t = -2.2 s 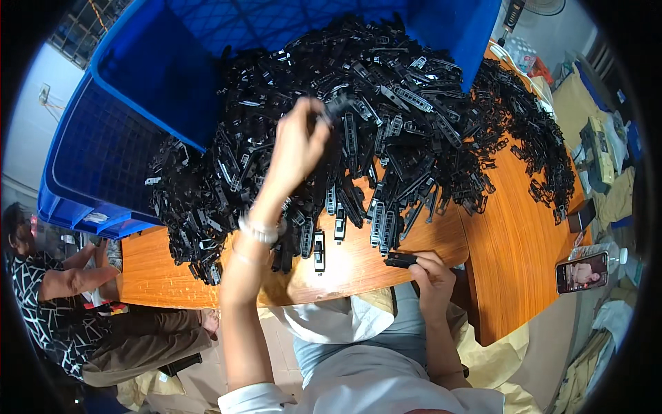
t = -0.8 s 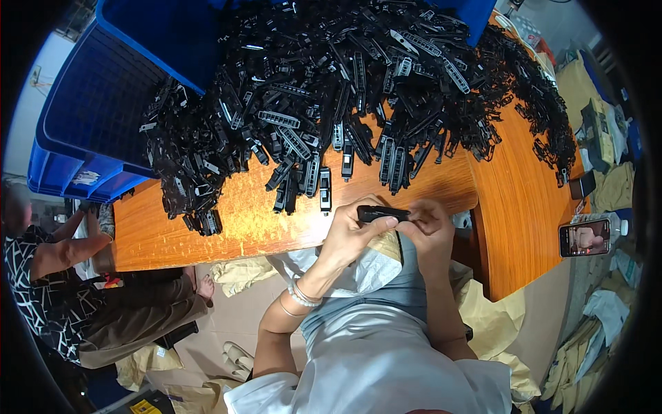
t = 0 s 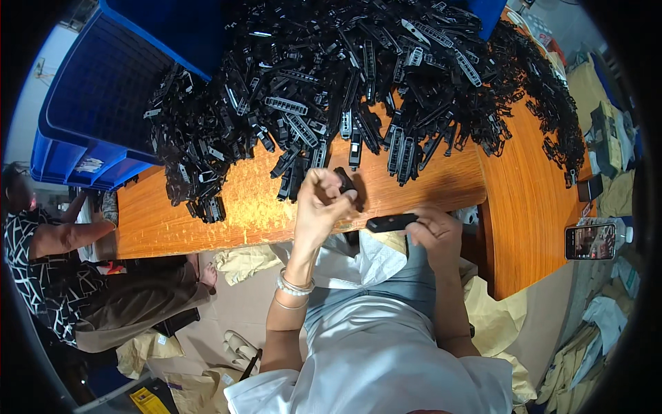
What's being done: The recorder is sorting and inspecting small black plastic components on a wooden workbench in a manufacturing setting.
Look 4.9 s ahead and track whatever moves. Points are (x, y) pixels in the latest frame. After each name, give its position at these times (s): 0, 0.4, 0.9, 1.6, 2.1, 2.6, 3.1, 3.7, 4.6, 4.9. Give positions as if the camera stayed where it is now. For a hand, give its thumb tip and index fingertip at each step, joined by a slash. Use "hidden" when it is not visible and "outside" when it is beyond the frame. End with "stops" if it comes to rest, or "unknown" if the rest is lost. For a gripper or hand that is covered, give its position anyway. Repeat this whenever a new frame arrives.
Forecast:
black plastic latch housing: (393, 223) (388, 220) (374, 227) hidden hidden hidden hidden hidden hidden hidden
flat black plastic strip: (386, 223) (380, 220) (369, 228) hidden hidden hidden hidden hidden hidden hidden
long black plastic lever: (348, 187) (377, 206) (363, 225) hidden hidden hidden hidden hidden hidden hidden
black plastic latch housing: hidden hidden hidden hidden (238, 176) (313, 182) (387, 200) (383, 223) (465, 187) (454, 184)
small black plastic clip: hidden hidden hidden hidden hidden (495, 152) (459, 184) (391, 214) hidden hidden
left hand: (351, 192)/(344, 178) (372, 221)/(372, 202) (372, 239)/(370, 216) (221, 159)/(214, 163) (233, 178)/(235, 161) (317, 184)/(308, 164) (388, 213)/(388, 175) (373, 209)/(398, 202) (428, 129)/(426, 125) (413, 87)/(414, 83)
right hand: (411, 223)/(410, 209) (399, 229)/(404, 210) (397, 230)/(392, 208) (367, 251)/(359, 244) (465, 175)/(465, 172) (497, 159)/(501, 155) (471, 199)/(471, 192) (412, 225)/(399, 222) (473, 200)/(469, 193) (463, 191)/(459, 187)

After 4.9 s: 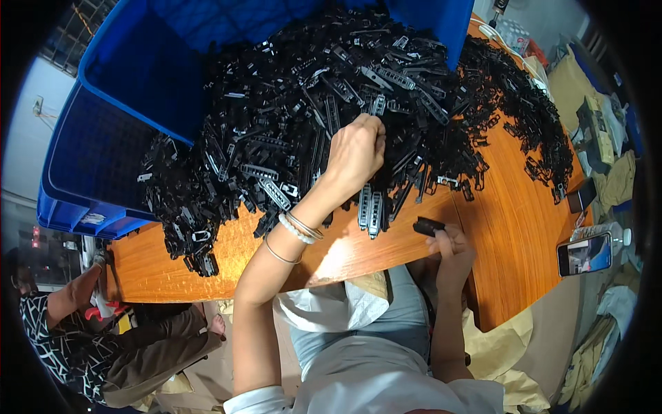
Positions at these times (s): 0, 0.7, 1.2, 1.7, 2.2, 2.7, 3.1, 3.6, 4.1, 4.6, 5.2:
black plastic latch housing: (429, 227) (413, 234) (412, 227) (406, 225) (392, 233) (387, 252) (407, 247) (396, 254) (382, 264) (366, 273) hidden
flat black plastic strip: hidden hidden (410, 43) (389, 212) (382, 230) (378, 250) (400, 246) (388, 253) (375, 264) (361, 275) hidden
long black plastic lever: hidden hidden hidden hidden hidden hidden (383, 137) (373, 218) (376, 249) (358, 272) hidden
left hand: (378, 137)/(378, 133) (430, 38)/(422, 35) (415, 54)/(409, 56) (374, 221)/(375, 216) (379, 241)/(380, 232) (389, 258)/(392, 253) (378, 168)/(388, 152) (361, 223)/(364, 192) (369, 267)/(376, 250) (361, 290)/(363, 262) (204, 240)/(202, 231)
right hand: (439, 232)/(435, 228) (416, 243)/(422, 238) (418, 240)/(425, 234) (422, 231)/(419, 227) (405, 245)/(406, 240) (394, 261)/(397, 246) (422, 255)/(417, 244) (410, 260)/(407, 245) (391, 271)/(395, 254) (386, 276)/(381, 257) (362, 292)/(350, 290)

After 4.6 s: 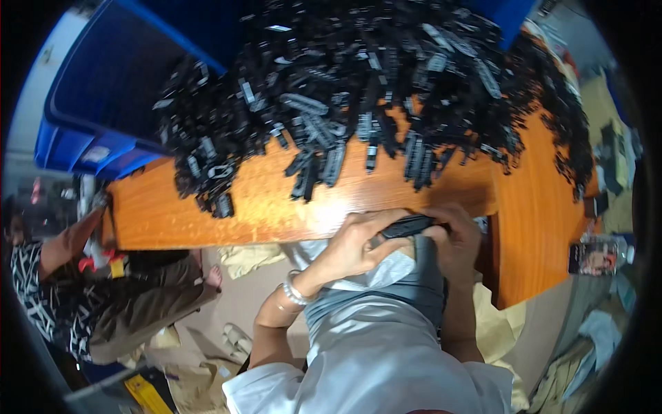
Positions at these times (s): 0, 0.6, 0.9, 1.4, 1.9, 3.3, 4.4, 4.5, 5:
black plastic latch housing: hidden hidden (224, 161) (279, 176) (378, 183) (399, 223) (407, 216) stops
small black plastic clip: hidden hidden hidden (508, 168) (483, 174) (405, 218) hidden hidden hidden
left hand: (403, 243)/(408, 214) (224, 176)/(223, 165) (225, 170)/(226, 162) (283, 180)/(276, 174) (369, 182)/(377, 162) (384, 207)/(397, 230) (318, 36)/(317, 37) (315, 21)/(317, 17) (310, 36)/(306, 32)
right hand: (428, 232)/(427, 211) (396, 247)/(383, 243) (398, 247)/(388, 244) (510, 172)/(515, 170) (491, 180)/(495, 170) (406, 227)/(403, 218) (418, 214)/(416, 213) stops

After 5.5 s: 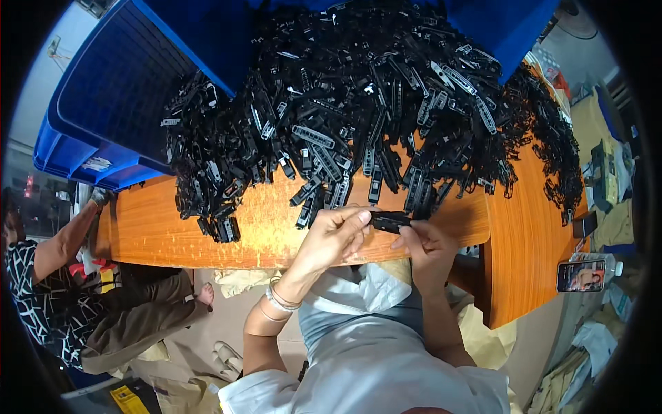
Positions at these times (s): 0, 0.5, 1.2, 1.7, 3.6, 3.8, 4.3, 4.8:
black plastic latch housing: (393, 225) (390, 234) (415, 242) (430, 236) hidden hidden hidden hidden
flat black plastic strip: (386, 215) (383, 227) (411, 239) (424, 234) hidden hidden hidden hidden
long black plastic lever: (414, 193) (414, 193) (414, 193) (424, 202) hidden hidden hidden hidden
left hand: (365, 214)/(374, 229) (362, 214)/(367, 241) (407, 238)/(408, 247) (404, 203)/(407, 196) (268, 214)/(261, 198) (269, 204)/(260, 186) (320, 281)/(320, 261) (341, 299)/(348, 292)
right hand: (404, 230)/(401, 228) (403, 236)/(401, 236) (425, 245)/(423, 233) (442, 242)/(439, 233) (373, 286)/(368, 278) (358, 288)/(352, 285) (334, 258)/(315, 270) (427, 291)/(418, 301)

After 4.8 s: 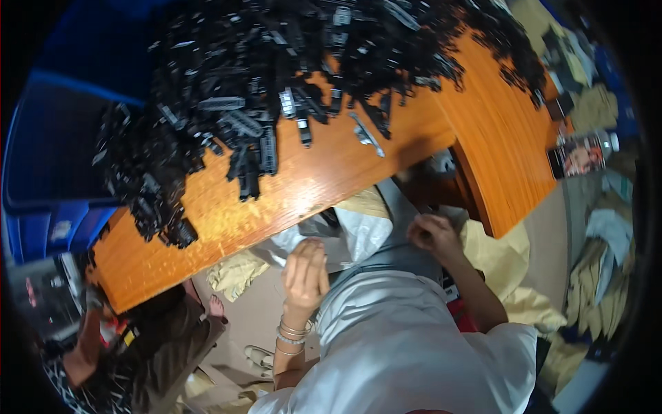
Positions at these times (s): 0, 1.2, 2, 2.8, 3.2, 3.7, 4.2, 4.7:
bunch of black plastic housings: (176, 228) (184, 201) (218, 210) stops
black plastic latch housing: hidden hidden hidden (190, 211) (310, 182) (325, 172) (319, 169) (307, 171)
left hand: (322, 258)/(325, 248) (199, 199)/(172, 193) (200, 223)/(191, 223) (195, 195)/(187, 199) (317, 186)/(296, 167) (332, 180)/(321, 167) (324, 181)/(320, 173) (313, 182)/(307, 177)
right hand: (416, 218)/(410, 233) (419, 208)/(416, 202) (397, 199)/(394, 194) (414, 180)/(410, 173) (461, 117)/(464, 106) (448, 102)/(452, 91) (445, 99)/(448, 94) (462, 86)/(460, 84)

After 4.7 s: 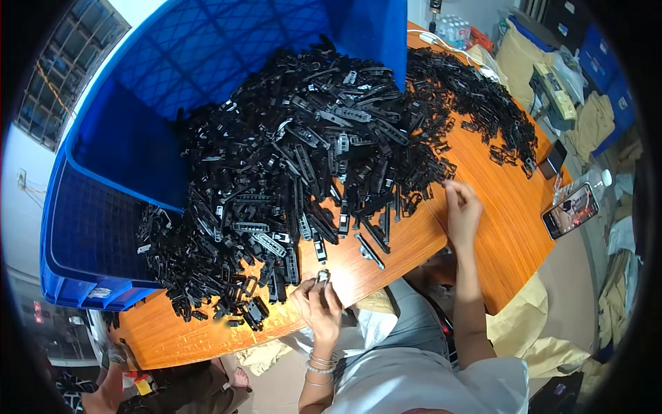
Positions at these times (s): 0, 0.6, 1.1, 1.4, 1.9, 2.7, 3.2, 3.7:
black plastic latch housing: (323, 278) (323, 275) (326, 275) (327, 275) (329, 273) (345, 272) (345, 260) (340, 260)
small black plastic clip: hidden (441, 118) (464, 140) (472, 149) (468, 148) hidden hidden hidden
left hand: (328, 287)/(323, 283) (328, 284)/(323, 283) (330, 284)/(325, 283) (331, 283)/(325, 283) (334, 281)/(328, 280) (345, 281)/(343, 273) (348, 270)/(344, 263) (344, 269)/(338, 264)
right hand: (450, 185)/(448, 183) (449, 127)/(445, 117) (465, 144)/(469, 139) (472, 153)/(477, 150) (472, 152)/(473, 147) (442, 175)/(444, 171) (439, 179)/(441, 173) (432, 184)/(433, 178)

